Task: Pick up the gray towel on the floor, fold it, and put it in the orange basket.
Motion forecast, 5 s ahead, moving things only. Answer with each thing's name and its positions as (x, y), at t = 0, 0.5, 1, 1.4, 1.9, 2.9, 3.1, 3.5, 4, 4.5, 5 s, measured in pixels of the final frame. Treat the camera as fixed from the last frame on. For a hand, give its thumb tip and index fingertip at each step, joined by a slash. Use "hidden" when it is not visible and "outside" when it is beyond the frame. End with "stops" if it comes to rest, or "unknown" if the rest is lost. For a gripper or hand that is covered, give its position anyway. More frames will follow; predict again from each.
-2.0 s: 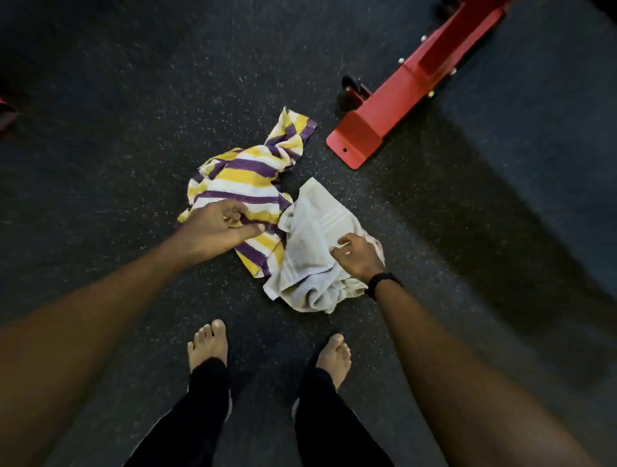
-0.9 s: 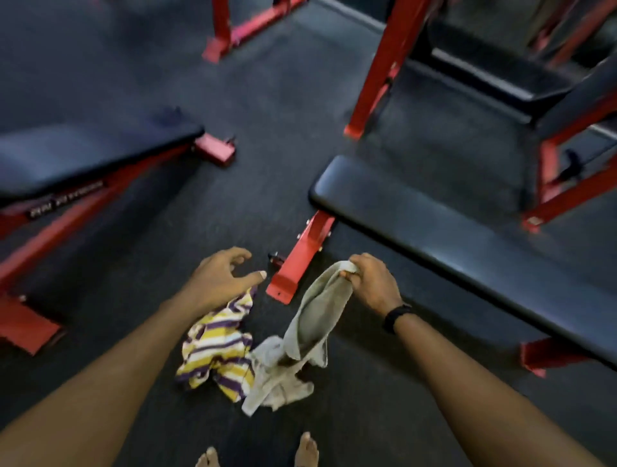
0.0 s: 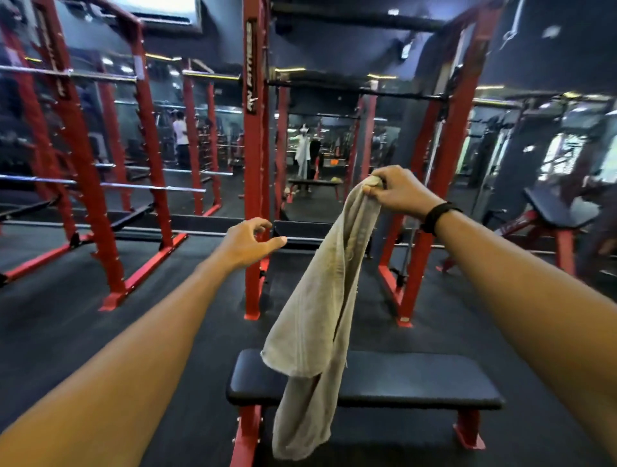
gray towel: (318, 323) (529, 370) outside outside outside outside outside outside outside outside outside
left hand: (286, 239)/(273, 228) (463, 232)/(441, 222) outside outside outside outside outside outside outside outside outside
right hand: (366, 190)/(373, 197) outside outside outside outside outside outside outside outside outside outside

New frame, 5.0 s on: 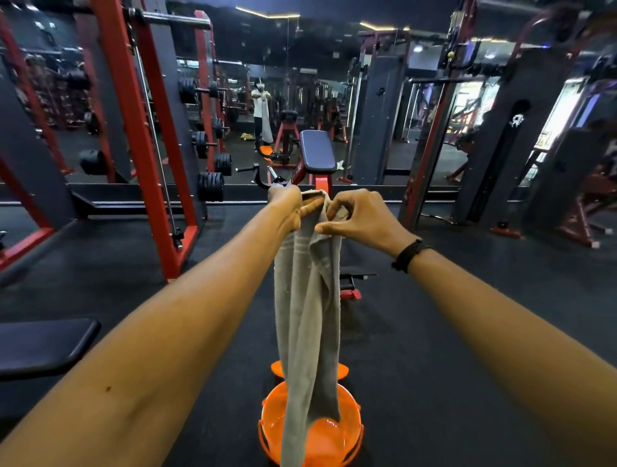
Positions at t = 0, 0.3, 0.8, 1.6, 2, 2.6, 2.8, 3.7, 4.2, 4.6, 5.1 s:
gray towel: (308, 318) (287, 312) (318, 305) (329, 289) (317, 320) (310, 319) (314, 312) (306, 316) (313, 301) (318, 289) (324, 294)
left hand: (289, 197)/(292, 190) (267, 185)/(276, 193) (287, 230)/(284, 237) (302, 190)/(292, 189) (294, 227)/(292, 229) (299, 245)/(300, 239) (298, 227)/(295, 226) (276, 236)/(276, 224) (275, 203)/(269, 198) (273, 206)/(272, 194) (282, 210)/(282, 204)
right hand: (316, 227)/(330, 223) (341, 208)/(343, 207) (358, 181)/(349, 181) (396, 200)/(400, 189) (381, 233)/(384, 229) (364, 239)/(353, 234) (369, 221)/(358, 218) (351, 248)/(346, 249) (363, 213)/(362, 204) (368, 218)/(366, 213) (374, 217)/(382, 186)

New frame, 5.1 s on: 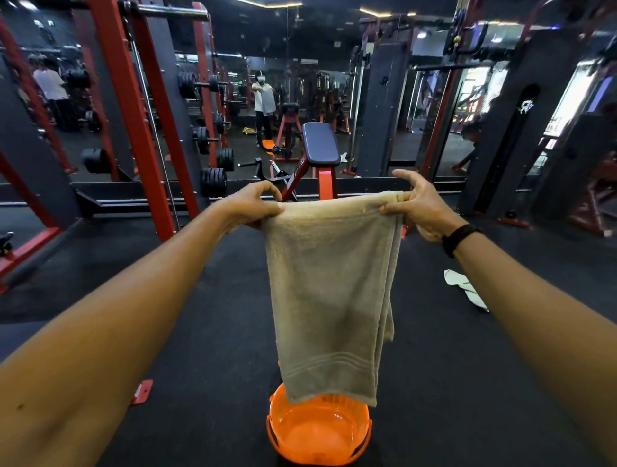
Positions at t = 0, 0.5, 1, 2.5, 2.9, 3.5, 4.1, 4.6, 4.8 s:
gray towel: (330, 294) (332, 275) (328, 292) (334, 238) (339, 237) (353, 274) (362, 264) (358, 280) (341, 281)
left hand: (284, 207)/(284, 201) (290, 202)/(286, 191) (285, 198)/(280, 197) (293, 211)/(278, 174) (288, 204)/(262, 190) (302, 269)/(309, 235) (317, 231)/(307, 221) (322, 272)/(300, 254) (308, 280)/(292, 267)
right hand: (381, 213)/(389, 180) (387, 215)/(385, 202) (382, 211)/(388, 208) (383, 195)/(387, 187) (379, 200)/(375, 196) (393, 228)/(406, 213) (395, 263)/(390, 252) (382, 263)/(376, 259) (362, 271)/(365, 262)

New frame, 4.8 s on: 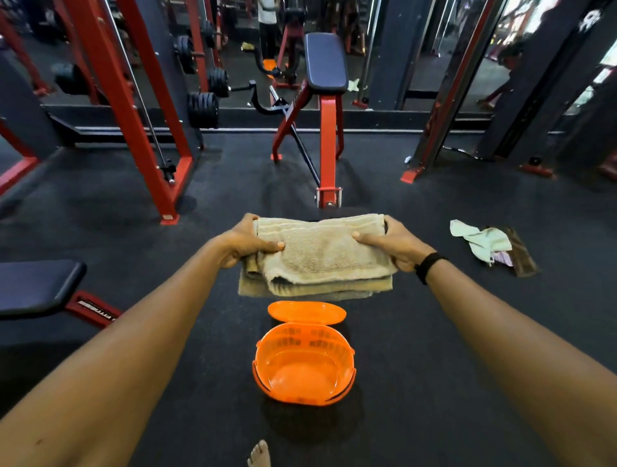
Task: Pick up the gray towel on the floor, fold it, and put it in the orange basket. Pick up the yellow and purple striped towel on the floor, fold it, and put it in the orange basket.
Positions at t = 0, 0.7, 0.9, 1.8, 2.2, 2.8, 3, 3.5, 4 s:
gray towel: (320, 255) (309, 304) (305, 323) (296, 326) (296, 326) hidden hidden hidden hidden
left hand: (282, 246)/(265, 227) (255, 303)/(252, 299) (266, 331)/(261, 326) (262, 270)/(254, 256) (216, 169)/(193, 149) outside outside unknown
right hand: (354, 238)/(358, 226) (327, 307)/(334, 300) (319, 327)/(325, 322) (315, 263)/(320, 255) (274, 153)/(284, 142) (72, 91)/(94, 85) outside outside outside

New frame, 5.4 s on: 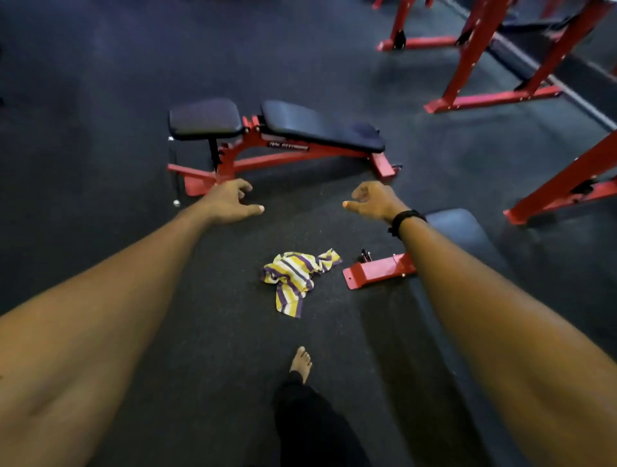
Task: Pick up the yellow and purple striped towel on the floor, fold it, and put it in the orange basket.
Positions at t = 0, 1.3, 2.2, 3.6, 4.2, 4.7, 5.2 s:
yellow and purple striped towel: (294, 275) (291, 274) (330, 154) hidden hidden hidden hidden
left hand: (265, 209)/(252, 190) (260, 279)/(258, 276) (333, 77)/(333, 66) unknown
right hand: (339, 204)/(350, 200) (298, 285)/(304, 289) (422, 83)/(419, 87) unknown

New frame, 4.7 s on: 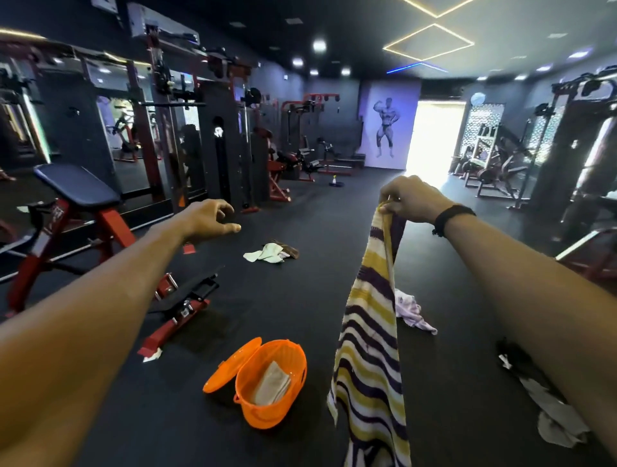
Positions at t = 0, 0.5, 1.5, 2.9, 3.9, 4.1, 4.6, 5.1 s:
yellow and purple striped towel: (371, 347) (353, 290) (329, 224) (307, 221) (297, 211) (297, 212) (292, 215) (292, 212)
left hand: (240, 229)/(232, 213) (288, 204)/(277, 197) (284, 184)/(275, 184) (266, 173)/(274, 172) (256, 138)/(272, 136) (254, 138)/(270, 134) (248, 136)/(250, 134) (234, 155)/(234, 166)
right hand: (381, 208)/(385, 207) (356, 189)/(356, 190) (305, 170)/(304, 171) (299, 153)/(300, 156) (289, 154)/(284, 161) (287, 164)/(283, 167) (282, 169)/(278, 173) (289, 141)/(294, 145)

